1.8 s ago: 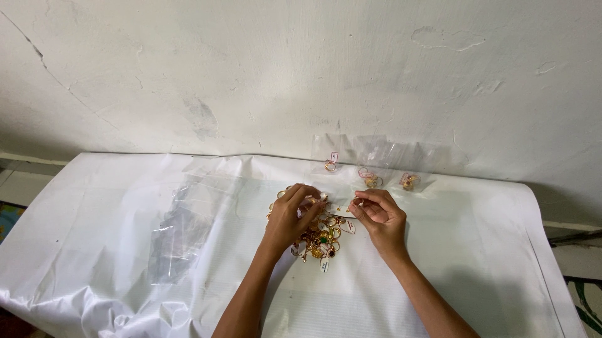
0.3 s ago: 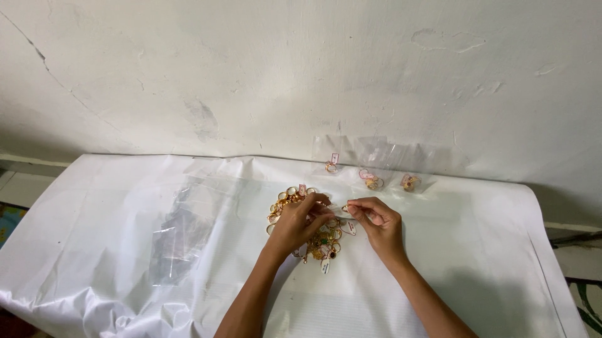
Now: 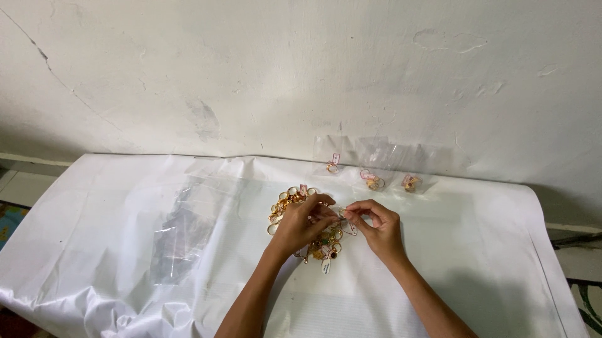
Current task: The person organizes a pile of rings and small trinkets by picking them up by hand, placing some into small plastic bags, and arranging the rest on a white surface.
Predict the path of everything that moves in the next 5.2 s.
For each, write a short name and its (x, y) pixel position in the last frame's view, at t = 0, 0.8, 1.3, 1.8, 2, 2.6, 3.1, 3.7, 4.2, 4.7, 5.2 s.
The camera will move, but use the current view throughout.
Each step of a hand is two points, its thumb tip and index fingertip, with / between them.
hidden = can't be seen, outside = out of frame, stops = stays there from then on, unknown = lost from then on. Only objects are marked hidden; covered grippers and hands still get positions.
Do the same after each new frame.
small gold ring: (342, 212) (336, 213) (335, 214) (336, 214) (337, 215) (335, 216) (342, 211) (341, 212) (380, 191) stops
small clear plastic bag: (332, 213) (329, 216) (328, 219) (332, 221) (332, 221) (333, 222) (344, 217) (344, 207) (384, 176) (385, 179) (382, 175)
left hand: (334, 220)/(333, 201) (332, 216)/(331, 206) (334, 216)/(334, 207) (335, 220)/(335, 213) (332, 219)/(331, 211) (336, 223)/(335, 212) (339, 232)/(341, 214) (333, 215)/(333, 197) (328, 208)/(327, 194) (327, 206)/(327, 194) (287, 186)/(288, 176)
right hand: (346, 215)/(346, 209) (343, 220)/(340, 212) (341, 220)/(338, 215) (342, 218)/(342, 208) (346, 214)/(343, 212) (340, 220)/(340, 215) (358, 207)/(353, 205) (350, 209)/(346, 204) (391, 188)/(389, 183) (395, 188)/(392, 184) (389, 193)/(396, 182)

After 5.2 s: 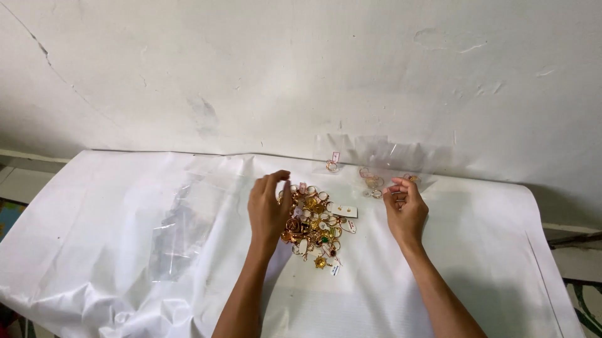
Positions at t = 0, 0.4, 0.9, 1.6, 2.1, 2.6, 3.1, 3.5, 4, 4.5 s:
small clear plastic bag: hidden hidden hidden (244, 188) (253, 187) (255, 190) (258, 163) (318, 205) (324, 209) (300, 196)
left hand: (287, 184)/(288, 174) (241, 206)/(233, 182) (243, 199)/(239, 187) (246, 189)/(243, 185) (271, 184)/(246, 186) (256, 177)/(244, 177) (251, 171)/(247, 163) (323, 220)/(322, 195) (327, 219)/(325, 200) (312, 194)/(297, 180)
right hand: (388, 192)/(396, 182) (391, 190)/(405, 178) (392, 189)/(403, 179) (389, 190)/(395, 183) (384, 193)/(383, 192) (353, 206)/(352, 205) (343, 211)/(340, 209) (340, 216)/(345, 192) (341, 216)/(340, 205) (345, 212)/(341, 210)

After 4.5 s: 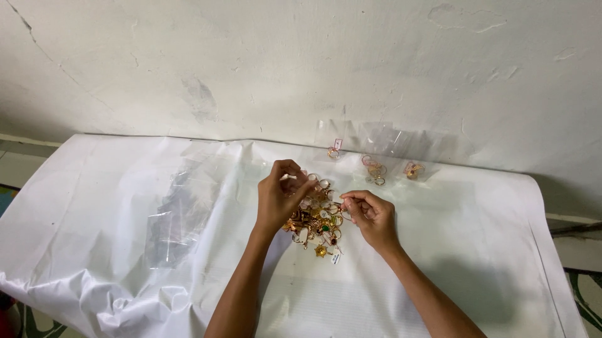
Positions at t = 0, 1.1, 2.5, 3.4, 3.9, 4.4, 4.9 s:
small clear plastic bag: (301, 184) (295, 176) (329, 203) (333, 196) (318, 189) (327, 191) (333, 198)
gold ring with pink tag: hidden (315, 213) (342, 204) (356, 197) (360, 195) (357, 187) (346, 194)
left hand: (314, 183)/(298, 168) (286, 165)/(274, 153) (344, 211)/(341, 198) (332, 199)/(332, 198) (317, 185)/(319, 179) (328, 196)/(316, 176) (332, 203)/(329, 186)
right hand: (347, 201)/(343, 199) (321, 222)/(317, 216) (346, 204)/(336, 201) (360, 195)/(355, 191) (365, 194)/(357, 189) (362, 193)/(362, 183) (348, 197)/(351, 191)

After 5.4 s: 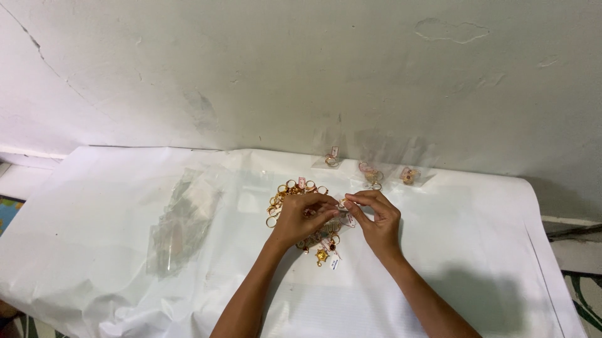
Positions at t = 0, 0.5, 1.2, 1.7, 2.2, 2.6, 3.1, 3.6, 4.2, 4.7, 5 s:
gold ring with pink tag: (342, 202) (339, 202) (333, 198) (334, 200) (335, 200) (336, 200) (334, 206) (342, 203) (343, 215) (341, 215) (337, 215)
left hand: (339, 212)/(338, 203) (335, 208)/(334, 202) (329, 202)/(329, 196) (331, 204)/(332, 197) (332, 204)/(331, 198) (333, 204)/(332, 198) (335, 210)/(333, 202) (336, 219)/(335, 204) (339, 224)/(344, 212) (333, 218)/(335, 202) (335, 228)/(336, 203)
right hand: (346, 204)/(346, 198) (351, 202)/(346, 193) (345, 211)/(341, 195) (344, 207)/(338, 201) (357, 198)/(350, 193) (355, 199)/(352, 197) (341, 211)/(340, 205) (354, 200)/(352, 197) (347, 208)/(348, 207) (348, 208)/(348, 220) (350, 208)/(341, 217)

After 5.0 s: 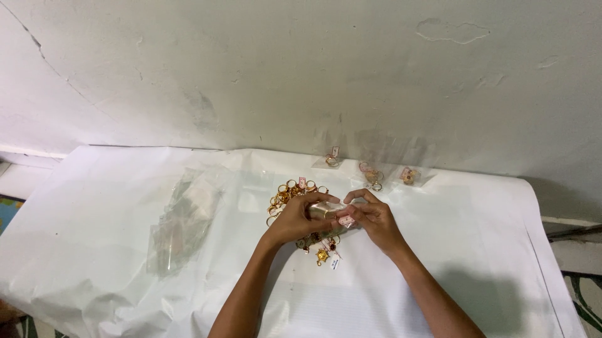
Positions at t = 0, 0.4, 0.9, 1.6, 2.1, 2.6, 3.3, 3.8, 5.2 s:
small clear plastic bag: (331, 211) (335, 206) (339, 204) (336, 204) (336, 201) (337, 202) (339, 204) (335, 203) (390, 170)
gold ring with pink tag: (337, 215) (328, 206) (329, 203) (330, 204) (331, 207) (331, 204) (329, 205) (326, 202) (383, 185)
left hand: (334, 227)/(336, 203) (333, 213)/(320, 184) (322, 212)/(330, 192) (323, 211)/(322, 191) (321, 198)/(320, 192) (327, 205)/(326, 187) (321, 203)/(323, 188) (316, 197)/(317, 185) (325, 200)/(318, 178)
right hand: (349, 208)/(341, 217) (347, 211)/(335, 206) (349, 209)/(340, 205) (345, 212)/(337, 208) (350, 207)/(340, 207) (348, 209)/(338, 204) (345, 212)/(335, 206) (352, 208)/(344, 204) (393, 184)/(390, 178)

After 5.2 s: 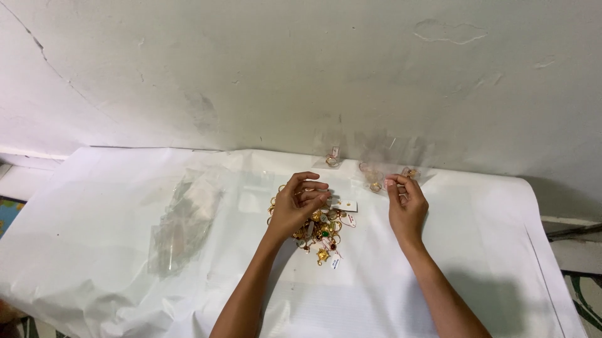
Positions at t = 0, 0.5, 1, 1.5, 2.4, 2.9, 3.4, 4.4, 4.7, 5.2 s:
left hand: (325, 199)/(318, 178) (323, 197)/(320, 182) (323, 196)/(320, 183) (241, 191)/(237, 173) (225, 177)/(226, 173) (202, 197)/(211, 183) (243, 196)/(238, 180) (210, 197)/(189, 190) (223, 203)/(214, 200) (208, 190)/(207, 193)
right hand: (393, 183)/(389, 177) (395, 182)/(392, 180) (394, 183)/(397, 177) (395, 186)/(397, 182) (358, 197)/(354, 195) stops

